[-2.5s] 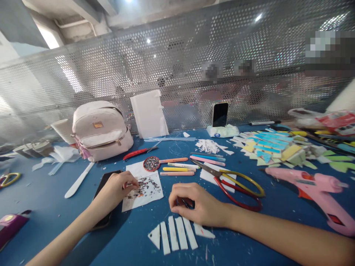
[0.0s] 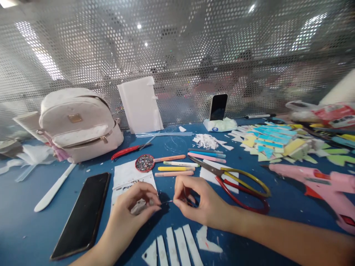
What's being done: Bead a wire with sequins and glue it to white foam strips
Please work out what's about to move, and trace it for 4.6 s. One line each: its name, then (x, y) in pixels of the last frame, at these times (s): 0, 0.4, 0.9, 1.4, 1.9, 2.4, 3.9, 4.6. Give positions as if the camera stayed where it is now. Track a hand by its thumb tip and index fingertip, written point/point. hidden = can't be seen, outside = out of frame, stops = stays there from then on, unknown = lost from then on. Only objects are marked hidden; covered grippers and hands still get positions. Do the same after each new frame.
thin wire: (168, 202) (168, 201) (168, 201) (167, 202) (168, 202) (168, 203) (167, 211) (168, 212)
left hand: (157, 203)/(156, 196) (157, 204)/(155, 196) (158, 204)/(156, 196) (156, 205)/(156, 198) (156, 205)/(157, 198) (156, 204)/(157, 196) (161, 212)/(162, 196) (160, 213)/(163, 199)
right hand: (176, 202)/(180, 203) (177, 201)/(181, 203) (177, 201)/(181, 202) (177, 201)/(180, 203) (177, 201)/(180, 202) (176, 203)/(178, 204) (173, 204)/(172, 210) (173, 211)/(172, 211)

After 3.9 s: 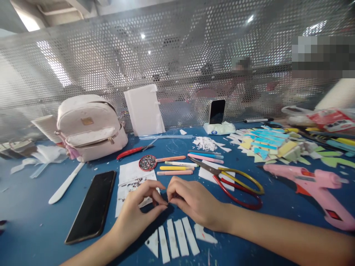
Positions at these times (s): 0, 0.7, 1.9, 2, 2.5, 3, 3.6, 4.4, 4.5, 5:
thin wire: (168, 202) (168, 203) (168, 196) (168, 196) (168, 197) (168, 203) (171, 211) hidden hidden hidden
left hand: (162, 204)/(163, 189) (162, 205)/(164, 193) (158, 197)/(156, 182) (158, 197)/(157, 182) (158, 197)/(157, 183) (162, 201)/(162, 190) (164, 210)/(165, 195) (165, 221)/(172, 219) (165, 221)/(172, 221) (157, 198)/(159, 192)
right hand: (173, 197)/(172, 201) (173, 202)/(172, 203) (177, 196)/(177, 198) (177, 196)/(177, 198) (176, 196)/(177, 198) (173, 201)/(174, 204) (177, 206)/(175, 207) (175, 212)/(176, 218) (175, 217)/(176, 220) (172, 201)/(174, 206)

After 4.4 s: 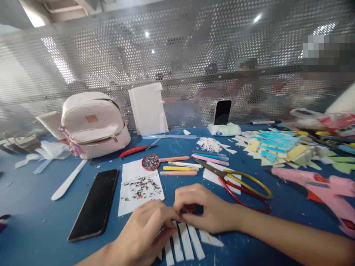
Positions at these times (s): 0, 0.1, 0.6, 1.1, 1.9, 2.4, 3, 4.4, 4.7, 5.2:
left hand: (169, 223)/(177, 222) (169, 223)/(177, 224) (162, 199)/(164, 193) (148, 186)/(149, 191) (157, 195)/(158, 192) (156, 195)/(158, 184) (149, 185)/(159, 176) (138, 172)/(144, 164) (135, 172)/(141, 165) (138, 174)/(143, 166)
right hand: (180, 214)/(181, 221) (181, 220)/(182, 223) (177, 203)/(179, 208) (176, 194)/(178, 200) (177, 194)/(179, 198) (176, 194)/(178, 198) (176, 194)/(178, 199) (176, 196)/(177, 200) stops

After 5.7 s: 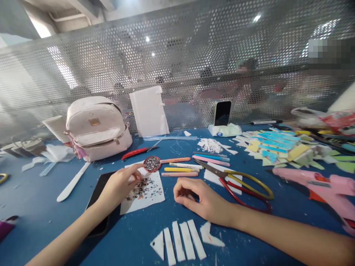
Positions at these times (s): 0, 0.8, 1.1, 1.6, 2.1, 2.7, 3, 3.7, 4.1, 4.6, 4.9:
left hand: (137, 179)/(145, 168) (138, 177)/(147, 168) (138, 177)/(146, 166) (141, 175)/(141, 166) (144, 178)/(143, 167) (144, 179)/(145, 168) (145, 182)/(147, 169) (147, 181)/(145, 170) (159, 196)/(159, 188) (169, 210)/(165, 195) (170, 211)/(164, 197)

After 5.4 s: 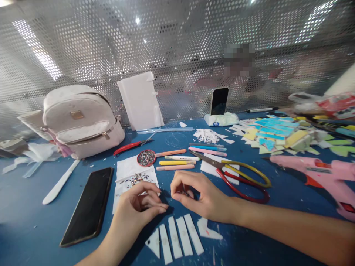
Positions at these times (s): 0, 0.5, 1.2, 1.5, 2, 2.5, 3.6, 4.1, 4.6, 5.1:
thin wire: (169, 199) (170, 200) (169, 200) (170, 200) (171, 202) (171, 205) (170, 212) hidden hidden hidden
left hand: (166, 206)/(159, 193) (166, 207)/(158, 194) (166, 206)/(158, 194) (166, 208)/(159, 195) (166, 209)/(160, 198) (168, 212)/(162, 200) (170, 213)/(164, 202) (168, 214)/(165, 193) (169, 215)/(164, 193) (167, 215)/(166, 195)
right hand: (175, 194)/(176, 199) (175, 194)/(176, 197) (175, 195)/(176, 198) (175, 195)/(175, 198) (175, 196)/(175, 198) (175, 199)/(175, 200) (172, 207)/(171, 209) (169, 214)/(168, 212) (171, 210)/(169, 212) (172, 211)/(169, 210)

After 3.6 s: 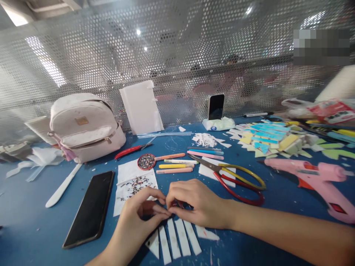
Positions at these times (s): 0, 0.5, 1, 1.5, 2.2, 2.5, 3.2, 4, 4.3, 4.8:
left hand: (169, 214)/(163, 203) (167, 215)/(164, 194) (167, 216)/(163, 195) (166, 216)/(165, 196) (166, 214)/(163, 199) (167, 215)/(165, 202) (165, 215)/(163, 201) (160, 209)/(161, 198) (162, 210)/(161, 199) (163, 211)/(160, 198)
right hand: (171, 208)/(170, 210) (168, 215)/(167, 213) (170, 211)/(168, 213) (171, 212)/(168, 211) (169, 219)/(168, 212) (168, 221)/(169, 215) (173, 209)/(171, 208) (176, 204)/(176, 205) (176, 206)/(176, 208) (176, 206)/(176, 208)

